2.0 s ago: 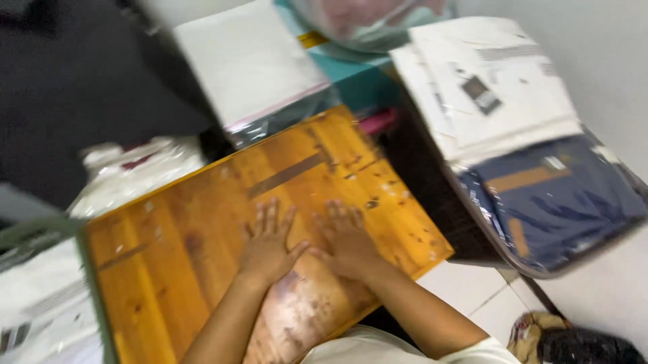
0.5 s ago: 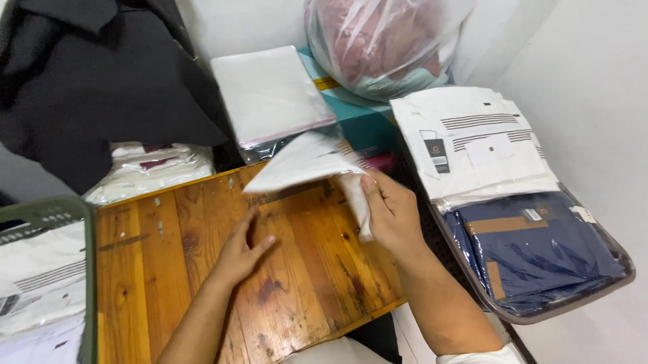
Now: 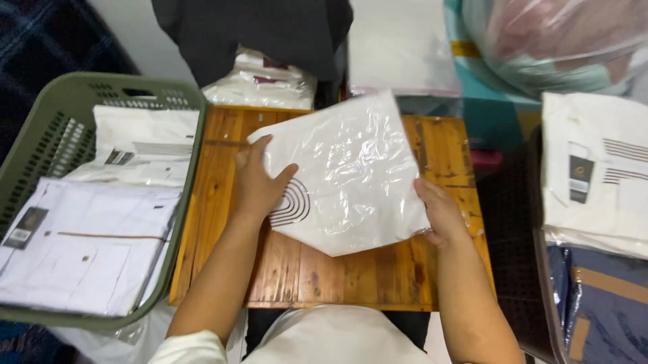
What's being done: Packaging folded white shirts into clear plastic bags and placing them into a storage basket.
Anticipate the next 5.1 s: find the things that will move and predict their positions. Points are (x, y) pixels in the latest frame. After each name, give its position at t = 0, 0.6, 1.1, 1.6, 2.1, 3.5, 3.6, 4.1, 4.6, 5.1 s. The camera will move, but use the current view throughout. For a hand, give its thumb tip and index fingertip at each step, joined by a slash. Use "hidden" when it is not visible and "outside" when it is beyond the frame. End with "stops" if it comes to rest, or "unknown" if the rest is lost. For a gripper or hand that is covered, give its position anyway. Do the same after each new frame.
folded white shirt with dark stripes: (339, 174) (340, 184) (323, 189) (322, 185) (326, 184) (324, 187) (324, 188) stops
crinkled clear plastic bag: (339, 174) (340, 184) (323, 188) (324, 185) (328, 186) stops
left hand: (295, 169)/(269, 139) (288, 203)/(283, 158) (263, 212)/(266, 194) (347, 231)/(334, 182) (342, 234)/(329, 182) (343, 234)/(330, 183) (342, 235)/(330, 184) (341, 236)/(330, 184) (339, 231)/(330, 182) (322, 202)/(321, 181)
right hand: (416, 186)/(411, 181) (387, 209)/(405, 194) (355, 195)/(372, 194) (363, 196)/(369, 199) (401, 191)/(399, 192) (378, 213)/(393, 220) (393, 217)/(404, 219) (433, 194)/(433, 195) (391, 110)/(402, 92) (416, 130)/(416, 130)

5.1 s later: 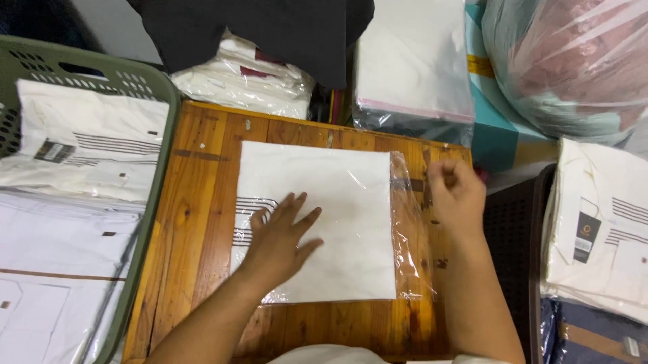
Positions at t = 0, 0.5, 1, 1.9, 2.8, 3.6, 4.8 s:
folded white shirt with dark stripes: (315, 222) (315, 220) (308, 222) (364, 224) (356, 217) stops
crinkled clear plastic bag: (328, 222) (327, 221) (317, 225) (245, 219) (331, 256) outside hidden
left hand: (319, 243)/(318, 213) (311, 225)/(313, 227) (271, 211)/(252, 195) (182, 187)/(184, 184) (322, 342)/(322, 273) outside (119, 336)/(111, 329)
right hand: (432, 166)/(431, 165) (403, 229)/(396, 222) (379, 222)/(386, 215) (433, 230)/(439, 228) (322, 277)/(343, 219) outside outside

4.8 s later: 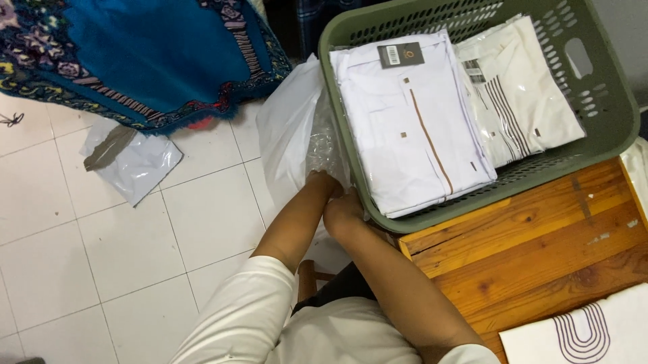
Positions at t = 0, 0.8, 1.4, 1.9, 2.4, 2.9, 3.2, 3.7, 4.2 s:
folded white shirt with dark stripes: (582, 334) (582, 334) (582, 334) (582, 334) outside outside outside outside outside
left hand: (332, 191)/(329, 180) (326, 160)/(326, 149) outside outside outside outside outside outside/(592, 357) (629, 333)/(616, 316)
right hand: (338, 216)/(335, 224) (341, 284)/(340, 251) outside outside outside outside outside outside outside

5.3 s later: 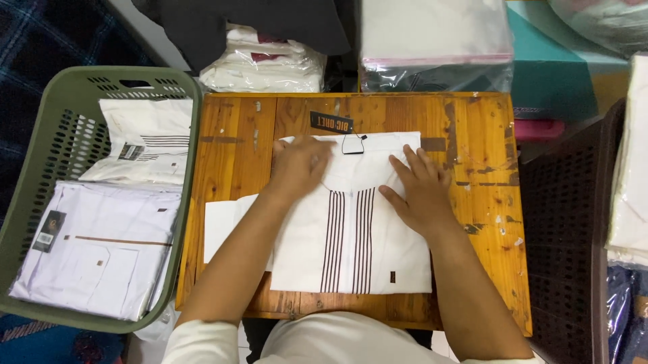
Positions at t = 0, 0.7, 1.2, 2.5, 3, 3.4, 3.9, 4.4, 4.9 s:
left hand: (327, 158)/(333, 151) (351, 164)/(353, 161) (335, 223)/(334, 212) (309, 242)/(302, 209) (331, 224)/(324, 194) stops
right hand: (383, 186)/(391, 161) (381, 188)/(390, 160) (381, 191)/(389, 162) (379, 195)/(390, 163) (359, 206)/(372, 166) (355, 209)/(360, 179) (420, 78)/(435, 46) (423, 73)/(434, 32) (429, 73)/(425, 72)

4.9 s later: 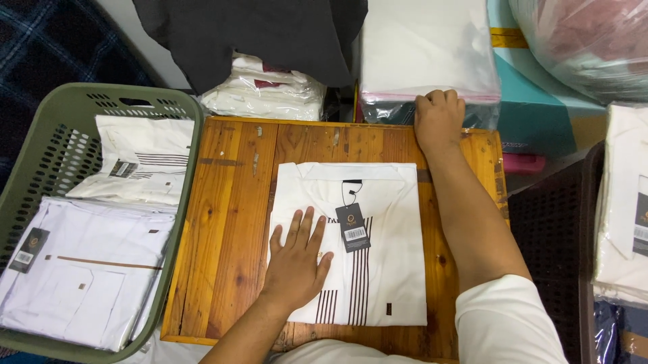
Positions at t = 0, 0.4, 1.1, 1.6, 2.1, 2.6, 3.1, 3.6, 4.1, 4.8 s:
clear plastic bag with pink strip: (427, 56) (428, 63) (419, 187) (381, 209) (349, 195) (339, 210) (337, 207) (332, 216) (250, 217) (304, 207)
left hand: (329, 253)/(323, 218) (329, 253)/(322, 218) (358, 269)/(338, 211) (321, 229)/(310, 243) (313, 255)/(301, 232) (280, 217)/(294, 216) (287, 224)/(281, 201) (281, 217)/(278, 205) (201, 255)/(186, 225) (271, 229)/(245, 224)
right hand: (425, 107)/(422, 106) (417, 123)/(420, 124) (355, 248)/(365, 254) (345, 360)/(347, 350) (348, 201)/(372, 160) (335, 232)/(341, 198) (392, 183)/(415, 170) (312, 280)/(320, 252) (322, 262)/(324, 248) (356, 210)/(385, 176)

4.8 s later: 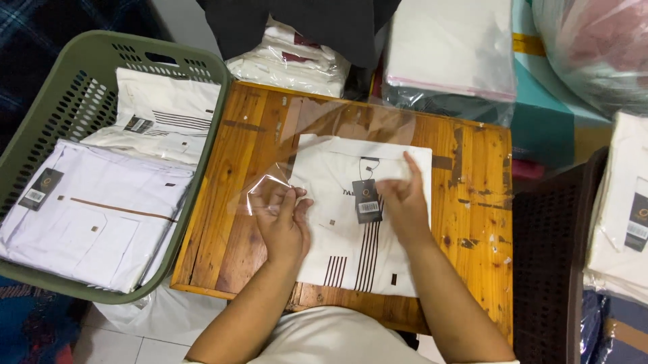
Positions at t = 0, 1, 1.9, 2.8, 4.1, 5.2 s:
folded white shirt with dark stripes: (359, 214) (359, 214) (359, 215) (357, 215) (350, 223) (349, 223)
clear plastic bag with pink strip: (329, 172) (358, 177) (362, 180) (370, 173) (341, 175) (345, 168)
left hand: (292, 192)/(267, 184) (297, 201)/(288, 177) (308, 180)/(308, 181) (315, 185)/(311, 185) (284, 173)/(288, 171) (270, 168)/(279, 169)
right hand: (377, 181)/(405, 155) (417, 206)/(432, 183) (426, 196)/(436, 175) (373, 182)/(415, 156) (323, 191)/(366, 147) (326, 190)/(348, 187)

